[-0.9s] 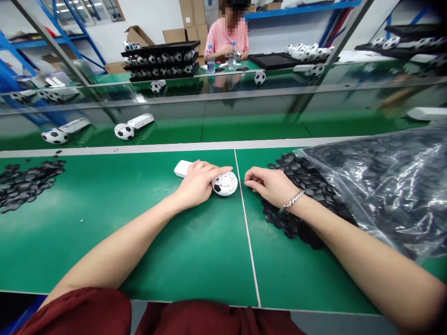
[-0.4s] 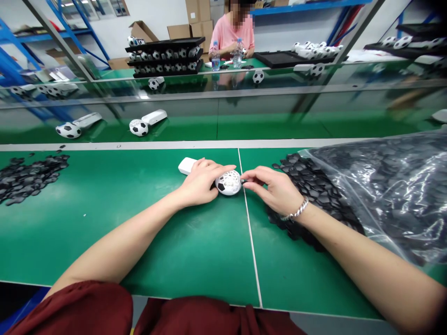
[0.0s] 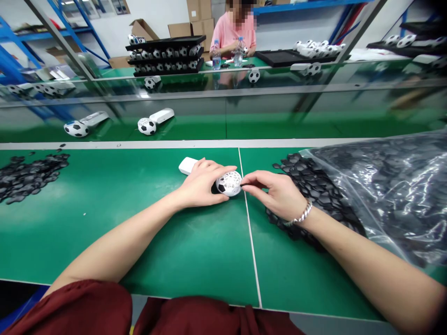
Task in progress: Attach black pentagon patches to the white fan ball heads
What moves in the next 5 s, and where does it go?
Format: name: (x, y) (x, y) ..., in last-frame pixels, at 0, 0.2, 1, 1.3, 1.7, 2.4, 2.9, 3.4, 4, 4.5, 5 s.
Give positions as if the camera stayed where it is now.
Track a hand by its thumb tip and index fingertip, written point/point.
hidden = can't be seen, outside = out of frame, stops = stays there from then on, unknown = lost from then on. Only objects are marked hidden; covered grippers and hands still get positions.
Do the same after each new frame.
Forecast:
white soccer-ball handheld fan: (223, 181) (224, 182) (224, 181) (225, 184) (227, 183) (229, 185) (229, 188) (229, 188) (233, 189) (229, 178) (234, 179)
black pentagon patch: (242, 185) (239, 191) (236, 193) (236, 195) (234, 197) (231, 200) (224, 201) (226, 202) (226, 205) (218, 191) hidden
black pentagon patch: hidden hidden hidden hidden hidden hidden (242, 199) (239, 199) (241, 205) (233, 194) (227, 193)
left hand: (228, 198)/(237, 169) (237, 202)/(236, 171) (237, 198)/(235, 173) (239, 202)/(237, 175) (239, 205)/(241, 173) (235, 206)/(246, 181) (240, 213)/(245, 188) (239, 205)/(246, 189) (243, 213)/(249, 195) (233, 199)/(233, 175) (235, 199)/(238, 176)
right hand: (245, 187)/(241, 186) (242, 192)/(240, 191) (239, 193)/(239, 179) (248, 178)/(249, 171) (269, 180)/(267, 180) (271, 177)/(271, 180) (246, 200)/(243, 201) (241, 198)/(246, 199) (264, 171)/(269, 169) (274, 178)/(272, 175) (261, 179)/(260, 178)

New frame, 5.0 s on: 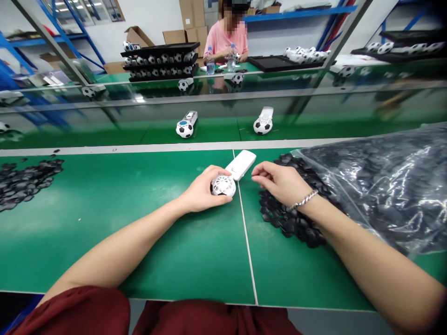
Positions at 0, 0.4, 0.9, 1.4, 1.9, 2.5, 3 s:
white soccer-ball handheld fan: (228, 180) (230, 185) (229, 185) (230, 185) (231, 185) (211, 132) (203, 125)
black pentagon patch: hidden (239, 187) (236, 191) (233, 194) (233, 194) hidden hidden
left hand: (230, 199)/(233, 177) (229, 204)/(236, 182) (230, 203)/(236, 182) (234, 201)/(236, 182) (232, 199)/(236, 183) (212, 149)/(206, 131) (202, 140)/(197, 126)
right hand: (255, 179)/(253, 178) (244, 188)/(242, 190) (240, 193)/(239, 193) (236, 195)/(236, 195) (233, 195)/(240, 193) (236, 194)/(239, 194) (237, 197)/(236, 197)

